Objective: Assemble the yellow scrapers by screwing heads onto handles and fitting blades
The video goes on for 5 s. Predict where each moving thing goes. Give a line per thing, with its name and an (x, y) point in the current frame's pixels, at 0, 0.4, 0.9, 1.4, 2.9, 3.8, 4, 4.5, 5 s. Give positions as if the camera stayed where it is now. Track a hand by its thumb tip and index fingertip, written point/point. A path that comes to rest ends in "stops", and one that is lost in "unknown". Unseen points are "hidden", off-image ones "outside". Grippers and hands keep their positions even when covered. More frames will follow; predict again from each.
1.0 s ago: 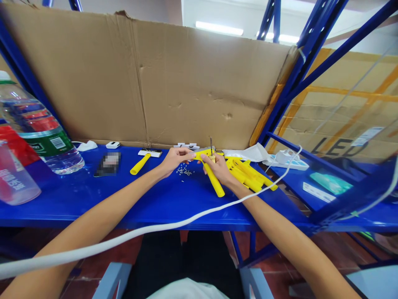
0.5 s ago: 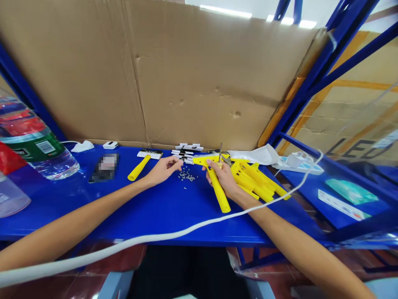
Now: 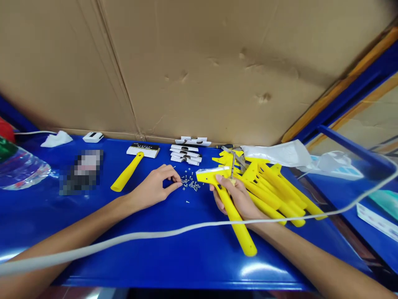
yellow scraper with metal blade: (228, 203) (225, 204) (218, 207) (225, 208) (230, 215) (229, 212) (229, 216) (225, 229) (221, 236)
black and cream screwdriver: (232, 179) (227, 181) (220, 186) (222, 183) (226, 185) (227, 185) (225, 190) (217, 199) (211, 205)
left hand: (182, 183)/(180, 185) (178, 177)/(181, 177) (183, 196)/(194, 195) (195, 187)/(198, 186) (190, 196)/(201, 188) (184, 185)/(183, 186) (183, 178)/(182, 179) (192, 185)/(191, 183) (200, 201)/(202, 200)
right hand: (215, 174)/(211, 189) (209, 176)/(208, 196) (202, 183)/(204, 199) (206, 184)/(206, 198) (209, 185)/(207, 199) (211, 184)/(209, 199) (208, 189)/(206, 206) (200, 206)/(201, 220) (193, 215)/(194, 230)

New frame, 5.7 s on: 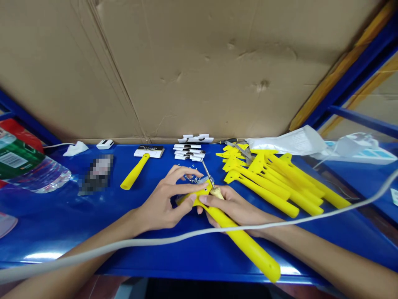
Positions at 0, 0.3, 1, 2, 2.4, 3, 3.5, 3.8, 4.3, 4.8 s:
yellow scraper with metal blade: (225, 223) (222, 204) (226, 193) (210, 159) (200, 162) (195, 166) (194, 166) (193, 166) (168, 168) (163, 170)
black and cream screwdriver: (216, 192) (229, 176) (245, 170) (237, 175) (239, 174) (235, 180) (234, 181) (233, 182) (221, 183) (201, 197)
left hand: (194, 193)/(212, 184) (197, 188)/(210, 167) (225, 186)/(234, 161) (201, 172)/(220, 161) (191, 174)/(211, 166) (189, 178)/(208, 169) (192, 182)/(207, 172) (193, 179)/(205, 172) (177, 161)/(173, 138) (168, 171)/(170, 148)
right hand: (197, 196)/(200, 212) (211, 172)/(207, 184) (228, 162)/(231, 175) (219, 175)/(214, 169) (216, 175)/(213, 162) (213, 178)/(218, 174) (212, 178)/(218, 178) (212, 177)/(218, 179) (208, 186)/(213, 189) (190, 207)/(190, 200)

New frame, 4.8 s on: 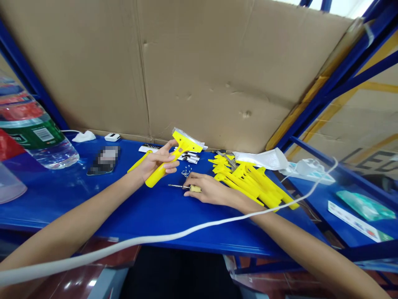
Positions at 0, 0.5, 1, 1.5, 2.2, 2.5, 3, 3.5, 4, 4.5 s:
yellow scraper with metal blade: (171, 159) (171, 157) (175, 161) (180, 169) (182, 173) (182, 174) (182, 174) (182, 176) (183, 176) (179, 171)
black and cream screwdriver: (193, 189) (196, 188) (218, 166) (219, 165) (214, 166) (214, 165) (216, 165) (217, 166) (217, 164) (220, 158)
left hand: (175, 159)/(178, 144) (175, 160)/(177, 144) (180, 162)/(182, 146) (187, 169)/(189, 154) (192, 172)/(193, 157) (192, 173)/(193, 158) (193, 173)/(194, 159) (194, 176)/(195, 163) (194, 173)/(195, 160) (189, 166)/(189, 151)
right hand: (184, 194)/(184, 190) (189, 190)/(190, 190) (205, 163)/(202, 162) (207, 161)/(207, 161) (205, 165)/(205, 166) (202, 166)/(205, 167) (201, 167)/(206, 167) (201, 173)/(209, 168) (201, 170)/(208, 165) (213, 161)/(213, 147)

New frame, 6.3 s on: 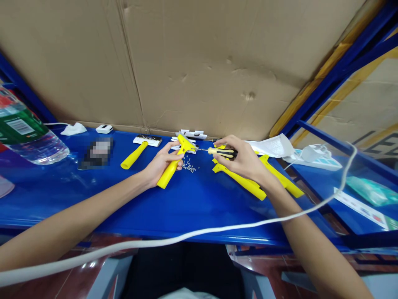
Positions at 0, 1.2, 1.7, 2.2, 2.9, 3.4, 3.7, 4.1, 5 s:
right hand: (213, 154)/(214, 147) (217, 145)/(223, 136) (216, 147)/(221, 138) (216, 146)/(224, 134) (216, 148)/(224, 135) (216, 147)/(225, 138) (216, 147)/(224, 136) (217, 148)/(227, 132) (215, 148)/(225, 137)

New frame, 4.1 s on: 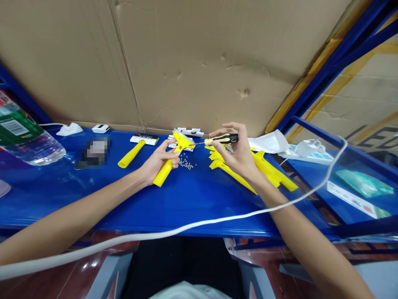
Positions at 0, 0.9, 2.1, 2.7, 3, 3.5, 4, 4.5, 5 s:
right hand: (212, 144)/(222, 129) (211, 144)/(220, 134) (214, 141)/(225, 128) (214, 140)/(222, 134) (212, 141)/(220, 136) (215, 139)/(222, 134) (212, 143)/(220, 135) (210, 143)/(218, 138) (209, 145)/(220, 135)

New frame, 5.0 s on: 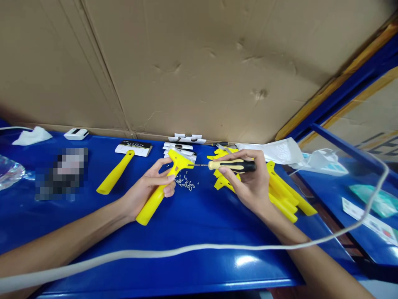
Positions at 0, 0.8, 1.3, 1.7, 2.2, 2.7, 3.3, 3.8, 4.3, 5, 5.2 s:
yellow scraper with metal blade: (162, 186) (161, 177) (161, 180) (159, 179) (158, 179) (157, 181) (157, 181) (156, 178) (160, 182) (165, 194) (164, 195)
black and cream screwdriver: (218, 165) (222, 159) (213, 166) (215, 165) (230, 155) (206, 169) (205, 169) (211, 168) (221, 166) (216, 173) (215, 173)
left hand: (178, 179)/(174, 162) (171, 169)/(169, 153) (172, 173)/(170, 155) (169, 171)/(167, 153) (166, 168)/(164, 150) (168, 170)/(166, 153) (169, 170)/(167, 153) (167, 169)/(164, 150) (168, 173)/(167, 154) (176, 185)/(179, 164) (176, 185)/(180, 164)
right hand: (219, 170)/(234, 159) (225, 161)/(238, 153) (215, 167)/(222, 159) (218, 165)/(227, 157) (234, 154)/(247, 149) (208, 177)/(213, 171) (206, 177)/(208, 170) (213, 175)/(220, 169) (220, 174)/(236, 170) (214, 182)/(231, 177) (214, 182)/(229, 177)

